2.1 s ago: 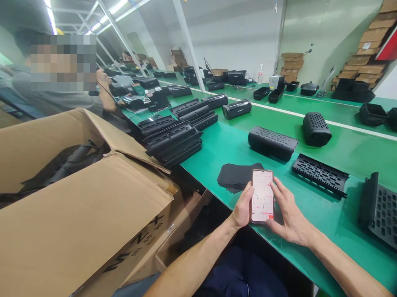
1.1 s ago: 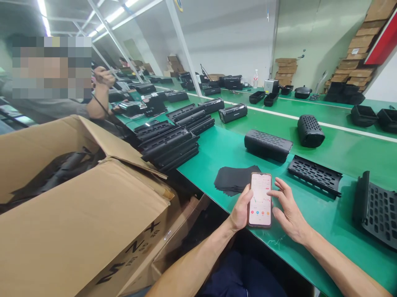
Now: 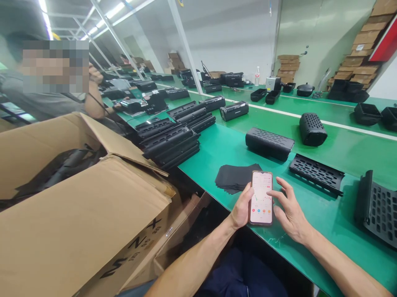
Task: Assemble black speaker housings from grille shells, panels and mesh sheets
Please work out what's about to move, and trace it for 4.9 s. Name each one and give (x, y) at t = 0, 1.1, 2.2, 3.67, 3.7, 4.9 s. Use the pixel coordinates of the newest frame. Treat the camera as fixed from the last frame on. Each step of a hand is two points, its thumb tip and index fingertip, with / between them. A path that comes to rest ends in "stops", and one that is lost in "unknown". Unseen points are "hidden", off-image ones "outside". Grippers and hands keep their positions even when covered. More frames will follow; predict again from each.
left hand: (254, 187)/(263, 183) (254, 187)/(263, 181) (253, 186)/(264, 183) (254, 187)/(264, 184) (254, 187)/(264, 184) (261, 195)/(264, 183)
right hand: (275, 206)/(266, 195) (263, 216)/(265, 186) (273, 204)/(269, 197) (272, 204)/(269, 194) unknown

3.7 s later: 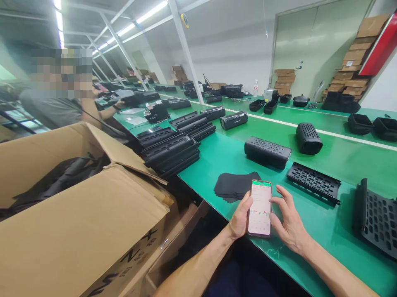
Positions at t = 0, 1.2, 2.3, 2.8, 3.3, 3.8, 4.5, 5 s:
left hand: (252, 196)/(262, 192) (259, 204)/(263, 192) (259, 207)/(269, 192) (257, 204)/(269, 195) (256, 202)/(268, 195) stops

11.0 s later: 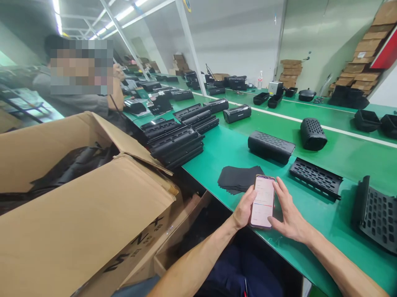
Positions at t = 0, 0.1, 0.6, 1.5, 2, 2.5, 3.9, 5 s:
right hand: (269, 215)/(273, 184) (268, 216)/(272, 184) (267, 218)/(272, 184) (268, 216)/(271, 184) (269, 212)/(272, 183) (270, 211)/(269, 190) (270, 212)/(268, 190) (273, 214)/(266, 213)

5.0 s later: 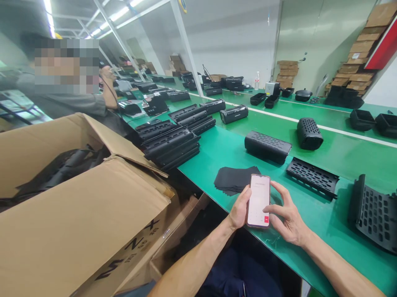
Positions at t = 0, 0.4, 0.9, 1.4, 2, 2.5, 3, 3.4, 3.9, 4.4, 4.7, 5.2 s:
right hand: (270, 214)/(263, 213) (270, 215)/(262, 214) (261, 224)/(252, 213) (265, 220)/(254, 207) (266, 212)/(260, 198) (268, 209)/(264, 197) (267, 210)/(262, 196) (267, 209)/(263, 198) (268, 208)/(264, 199) stops

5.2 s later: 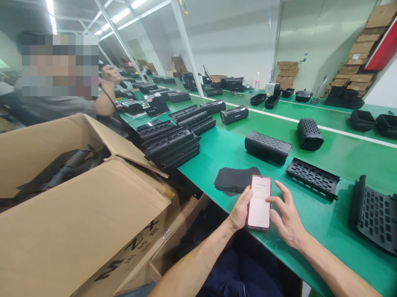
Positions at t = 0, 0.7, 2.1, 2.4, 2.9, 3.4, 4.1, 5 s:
right hand: (270, 209)/(265, 203) (270, 210)/(264, 201) (260, 223)/(251, 212) (266, 219)/(256, 209) (266, 217)/(259, 208) (266, 212)/(260, 199) (267, 210)/(264, 197) (269, 207)/(266, 195)

